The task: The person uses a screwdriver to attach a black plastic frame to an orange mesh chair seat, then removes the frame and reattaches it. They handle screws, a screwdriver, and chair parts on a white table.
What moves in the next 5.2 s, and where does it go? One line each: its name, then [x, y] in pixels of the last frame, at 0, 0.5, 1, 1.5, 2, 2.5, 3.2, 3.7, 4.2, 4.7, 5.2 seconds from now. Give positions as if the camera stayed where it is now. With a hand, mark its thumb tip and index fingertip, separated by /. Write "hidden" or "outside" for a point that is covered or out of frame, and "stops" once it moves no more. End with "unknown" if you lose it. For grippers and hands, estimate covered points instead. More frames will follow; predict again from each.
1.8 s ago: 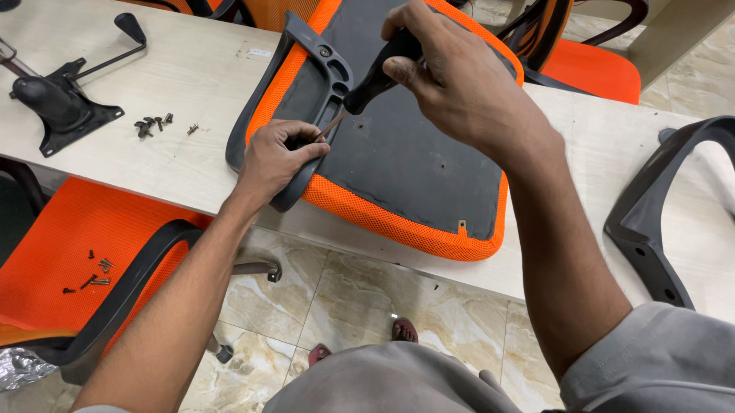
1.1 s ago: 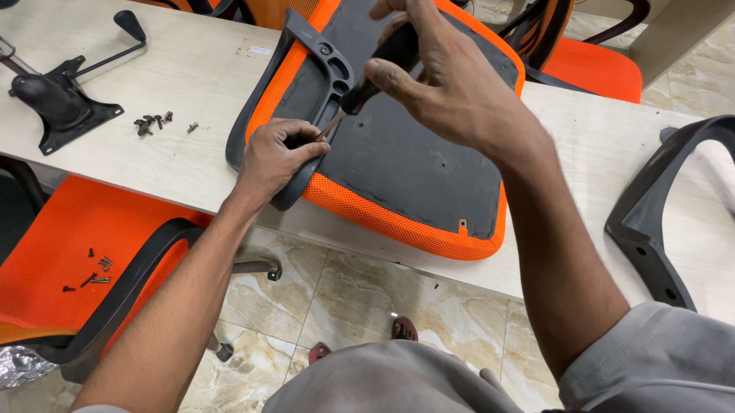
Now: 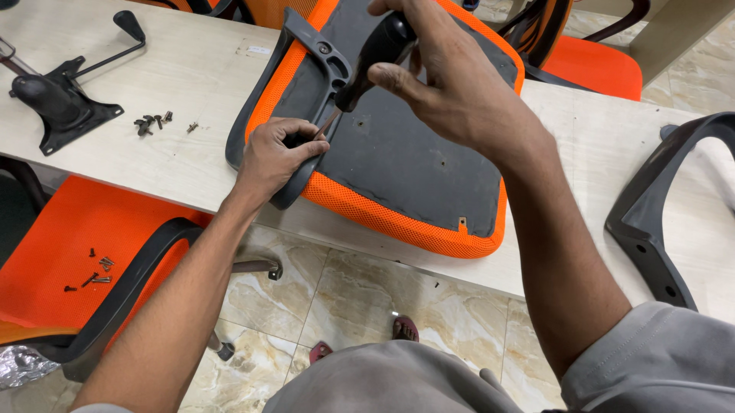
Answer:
black-handled screwdriver: [363, 77] [370, 88] [370, 88] [364, 83] [371, 82] [371, 85] [380, 90] [388, 100] [377, 93] [302, 61] [267, 71]
left hand: [324, 148]/[321, 144] [327, 149]/[325, 142] [325, 148]/[323, 143] [327, 148]/[323, 141] [327, 148]/[323, 142] [328, 150]/[323, 143] [327, 154]/[323, 146] [327, 154]/[323, 145] [326, 152]/[322, 144] [286, 116]/[291, 134] [266, 136]/[272, 157]
right hand: [375, 74]/[383, 17] [364, 39]/outside [381, 51]/[387, 14] [376, 38]/[387, 22] [369, 62]/[380, 38] [387, 56]/[401, 9] [388, 84]/[398, 47] [397, 72]/[410, 31] [388, 70]/[392, 31] [358, 51]/outside [307, 146]/[314, 141]

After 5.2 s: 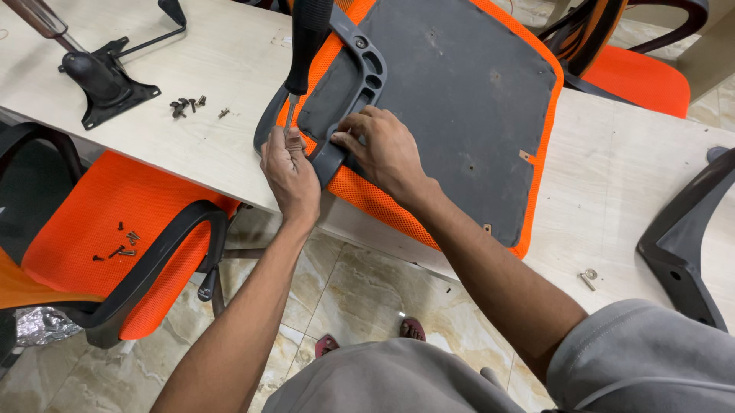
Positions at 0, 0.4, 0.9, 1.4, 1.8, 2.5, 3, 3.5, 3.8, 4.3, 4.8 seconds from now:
black-handled screwdriver: [302, 60] [303, 65] [285, 62] [294, 61] [296, 62] [295, 61] stops
left hand: [297, 124]/[300, 146] [294, 131]/[302, 152] [288, 130]/[299, 151] [291, 130]/[301, 158] [291, 132]/[302, 158] [290, 132]/[302, 160] [291, 132]/[302, 159] [288, 133]/[299, 161] stops
right hand: [336, 137]/[342, 132] [340, 140]/[348, 135] [345, 140]/[346, 133] [346, 132]/[352, 125] [347, 141]/[338, 125] [347, 138]/[344, 122] [347, 138]/[345, 122] [353, 133]/[346, 119] [346, 131]/[354, 129] [354, 127]/[358, 118] [361, 125]/[361, 118]

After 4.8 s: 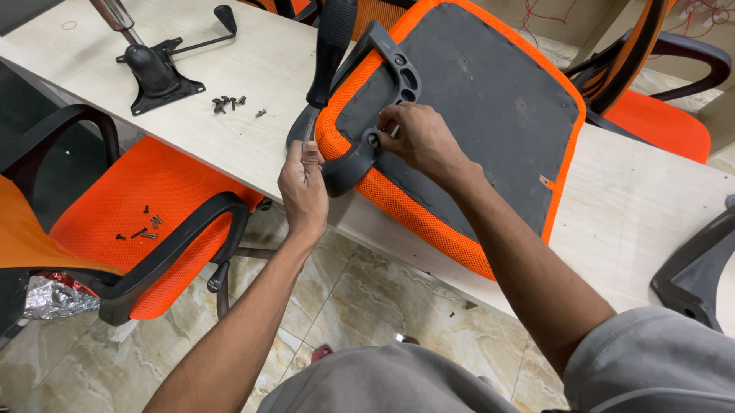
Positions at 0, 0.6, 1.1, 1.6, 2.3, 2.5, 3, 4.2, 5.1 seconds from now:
black-handled screwdriver: [324, 75] [326, 78] [321, 79] [269, 86] [189, 100] [199, 89] [179, 50] outside outside
dark metal screw: [374, 139] [379, 144] [387, 135] [308, 121] [234, 103] [243, 90] [216, 47] hidden hidden
left hand: [312, 141]/[317, 169] [312, 142]/[319, 171] [309, 144]/[314, 171] [261, 152]/[274, 178] [190, 153]/[206, 175] [189, 138]/[204, 161] [173, 94]/[185, 114] [251, 36]/[259, 54] outside/[337, 25]
right hand: [383, 138]/[384, 131] [388, 144]/[382, 143] [397, 136]/[387, 139] [320, 110]/[316, 117] [225, 105]/[226, 105] [233, 95]/[235, 95] [217, 63]/[216, 62] outside outside

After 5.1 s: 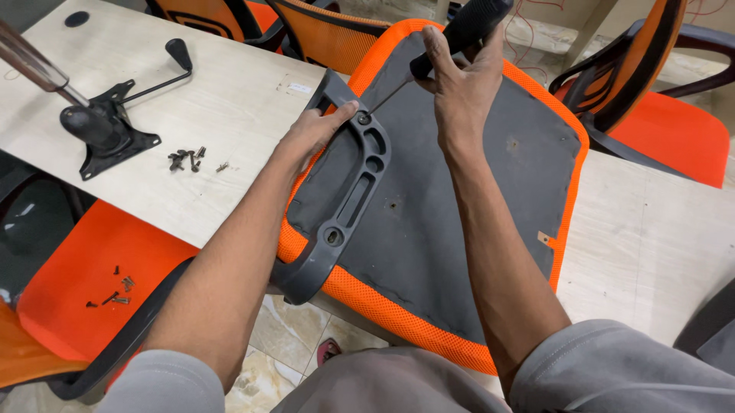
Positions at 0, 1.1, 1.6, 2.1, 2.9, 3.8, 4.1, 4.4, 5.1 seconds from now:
black-handled screwdriver: [442, 52] [424, 41] [423, 42] [421, 47] [436, 51] [436, 56] [437, 57] [436, 61] [443, 65]
right hand: [428, 31]/[464, 10] outside/[421, 28] outside/[416, 36] outside/[413, 34] outside/[438, 13] [442, 10]/[440, 39] [442, 11]/[438, 38] [480, 14]/[441, 44] [503, 20]/[451, 47]

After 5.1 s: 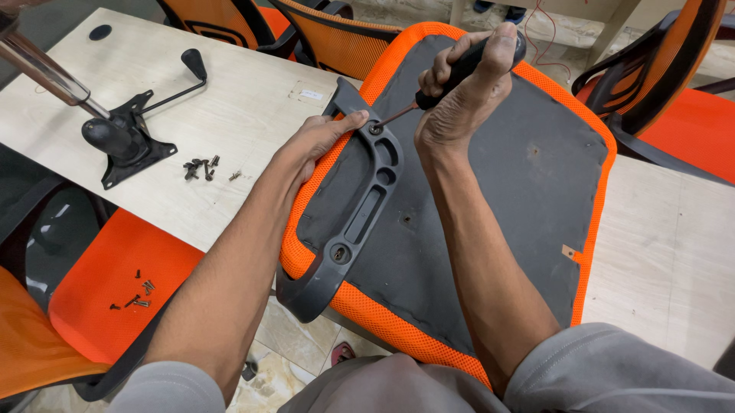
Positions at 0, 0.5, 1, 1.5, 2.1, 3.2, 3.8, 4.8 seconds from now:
black-handled screwdriver: [450, 80] [449, 82] [450, 74] [432, 56] [429, 70] [431, 82] [429, 84] [433, 66]
right hand: [508, 32]/[459, 61] [506, 45]/[459, 65] [515, 6]/[481, 34] outside/[477, 9] outside/[479, 20] outside outside/[452, 18] [458, 17]/outside

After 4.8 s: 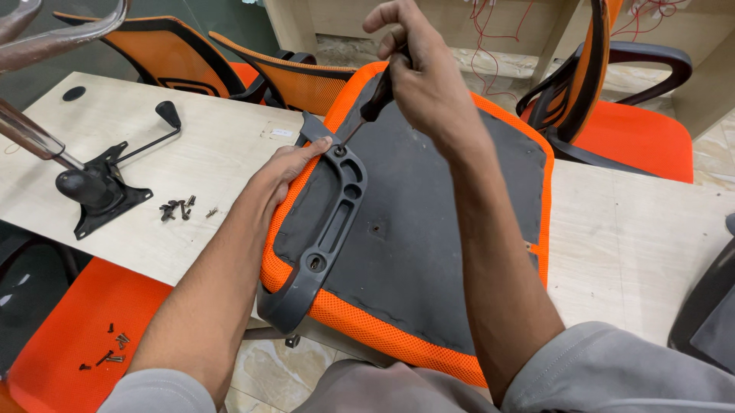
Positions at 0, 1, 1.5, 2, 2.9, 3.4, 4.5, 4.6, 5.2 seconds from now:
black-handled screwdriver: [380, 95] [386, 104] [382, 105] [378, 115] [362, 110] [371, 106] [374, 119] [378, 120] [376, 103]
right hand: [397, 56]/[382, 39] [381, 75]/[430, 31] [398, 34]/[416, 72] [392, 40]/[390, 72] [355, 45]/[385, 68] [366, 49]/[380, 62] [379, 39]/[385, 62] [381, 42]/[401, 67] [367, 103]/[374, 40]

